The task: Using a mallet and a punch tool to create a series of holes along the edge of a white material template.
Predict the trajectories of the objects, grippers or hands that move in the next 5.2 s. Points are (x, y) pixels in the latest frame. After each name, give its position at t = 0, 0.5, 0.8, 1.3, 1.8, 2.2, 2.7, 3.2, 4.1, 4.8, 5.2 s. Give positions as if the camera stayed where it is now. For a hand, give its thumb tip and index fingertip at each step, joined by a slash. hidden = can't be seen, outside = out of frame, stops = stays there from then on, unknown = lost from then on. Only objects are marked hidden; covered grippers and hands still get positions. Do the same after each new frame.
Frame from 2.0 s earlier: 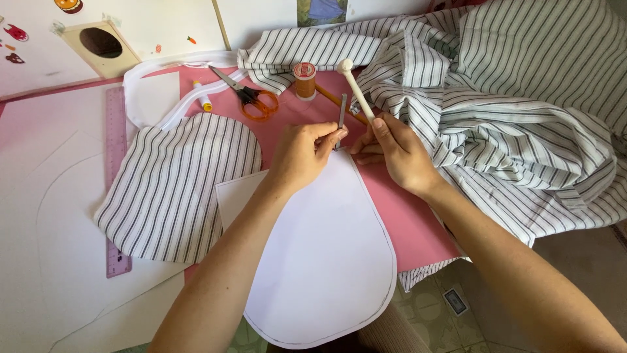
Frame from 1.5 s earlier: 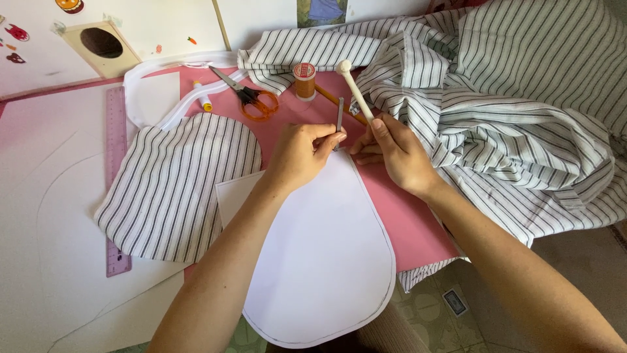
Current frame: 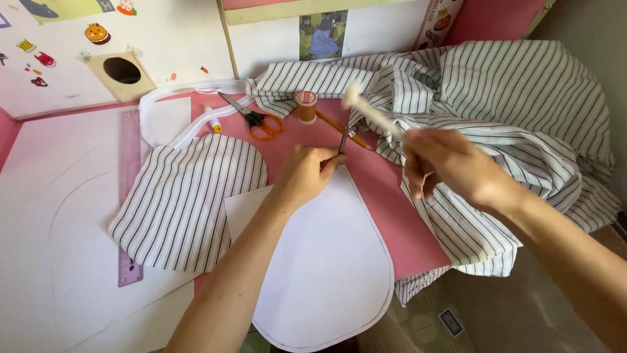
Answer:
small wooden mallet: (382, 121) (380, 141) (388, 103) (343, 116) (343, 118) (343, 118) (343, 118) (343, 119) (393, 96) (381, 105) (326, 105)
metal punch tool: (343, 145) (341, 145) (341, 145) (319, 133) (333, 139) (339, 139) (338, 139) (338, 140) (337, 143) (337, 144) (327, 142)
left hand: (346, 157)/(332, 169) (341, 158)/(339, 162) (341, 160)/(339, 161) (327, 146)/(330, 150) (336, 151)/(335, 158) (342, 153)/(339, 159) (340, 152)/(338, 159) (339, 149)/(334, 165) (340, 159)/(336, 164) (338, 159)/(338, 165) (333, 155)/(333, 161)
right hand: (409, 133)/(412, 170) (408, 151)/(412, 177) (410, 112)/(399, 142) (365, 127)/(355, 150) (363, 128)/(353, 151) (362, 127)/(351, 151) (364, 127)/(353, 151) (365, 128)/(355, 152) (427, 109)/(432, 149) (408, 109)/(412, 150) (341, 117)/(339, 143)

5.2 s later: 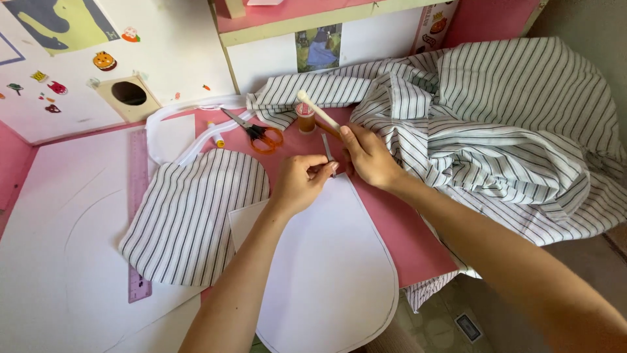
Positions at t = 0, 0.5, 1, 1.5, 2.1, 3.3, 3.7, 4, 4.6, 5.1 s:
small wooden mallet: (324, 117) (325, 126) (321, 126) (321, 127) (320, 127) (394, 95) (364, 141) (382, 118) (339, 108) (329, 120)
right hand: (339, 128)/(339, 153) (340, 134)/(339, 163) (339, 134)/(339, 161) (337, 135)/(338, 161) (339, 135)/(339, 161) (418, 108)/(424, 149) (394, 142)/(410, 178) (408, 123)/(416, 158) (348, 122)/(343, 149) (344, 129)/(338, 155)

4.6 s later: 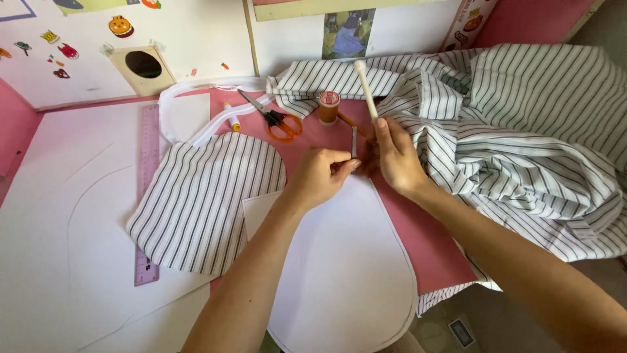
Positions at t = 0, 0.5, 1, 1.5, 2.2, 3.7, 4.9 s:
small wooden mallet: (370, 101) (358, 113) (358, 114) (357, 114) (357, 115) (410, 144) (350, 121)
metal punch tool: (355, 147) (342, 142) (356, 146) (361, 149) (359, 149) (359, 154) (349, 146)
right hand: (379, 117)/(369, 145) (372, 124)/(363, 150) (372, 125)/(362, 150) (373, 126)/(362, 151) (373, 125)/(361, 151) (442, 144)/(459, 169) (370, 129)/(366, 162)

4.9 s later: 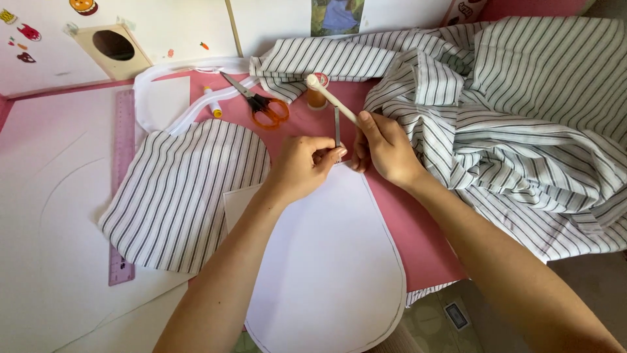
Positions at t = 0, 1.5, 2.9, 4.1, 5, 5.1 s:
small wooden mallet: (338, 105) (337, 105) (408, 87) (342, 101) stops
right hand: (360, 114)/(355, 150) (360, 112)/(357, 149) (437, 99)/(426, 135) (364, 108)/(356, 141) stops

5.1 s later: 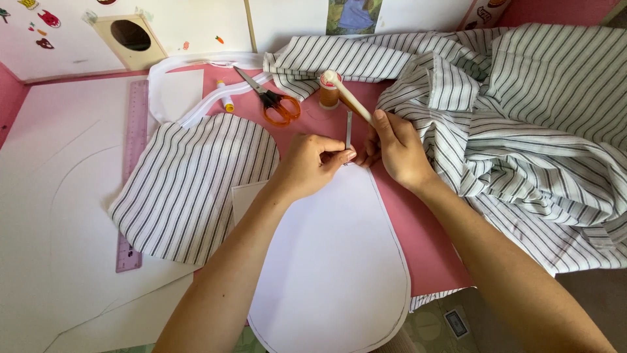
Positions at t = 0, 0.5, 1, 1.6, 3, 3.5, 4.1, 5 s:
small wooden mallet: (355, 102) (354, 101) (354, 101) (354, 102) (352, 100) (353, 100) (352, 101) (395, 134)
left hand: (353, 151)/(348, 164) (354, 151)/(353, 157) (353, 152)/(351, 155) (352, 151)/(352, 153) (347, 153)/(344, 163) (348, 152)/(341, 165) (347, 154)/(347, 161) (354, 156)/(332, 172)
right hand: (377, 109)/(368, 141) (377, 110)/(366, 141) (376, 111)/(365, 142) (376, 110)/(366, 141) (373, 109)/(364, 142) (373, 110)/(364, 143) (374, 110)/(365, 142) (430, 132)/(453, 173)

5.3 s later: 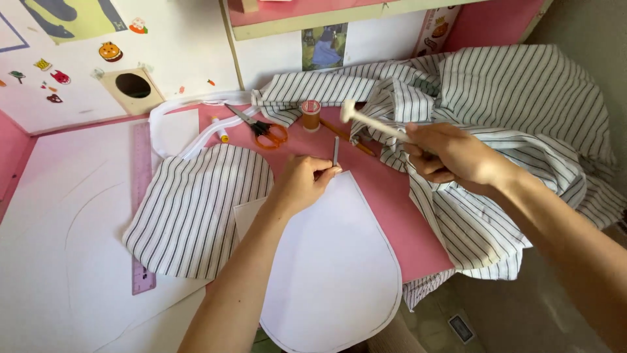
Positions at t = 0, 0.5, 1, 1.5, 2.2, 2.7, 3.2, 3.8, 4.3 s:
small wooden mallet: (380, 126) (334, 109) (364, 134) (377, 145) (346, 164) (348, 160) (364, 151) (375, 143) (374, 144)
metal punch tool: (336, 153) (336, 151) (333, 151) (320, 148) (311, 139) (281, 115) (317, 152) (322, 147) (328, 142)
white rounded template: (324, 260) (324, 260) (324, 260) (324, 260) (324, 260) (320, 236) (322, 244) stops
left hand: (334, 170)/(335, 178) (334, 169)/(334, 172) (336, 166)/(329, 177) (320, 150)/(319, 152) (312, 136)/(316, 139) (282, 106)/(287, 111) (321, 152)/(319, 145) (329, 156)/(329, 149) (331, 154)/(328, 147)
right hand: (406, 129)/(417, 154) (340, 128)/(338, 128) (332, 131)/(342, 157) (354, 122)/(337, 138) (329, 146)/(330, 154) (333, 133)/(331, 141) (343, 117)/(332, 134) (341, 119)/(328, 139) (338, 120)/(328, 139)

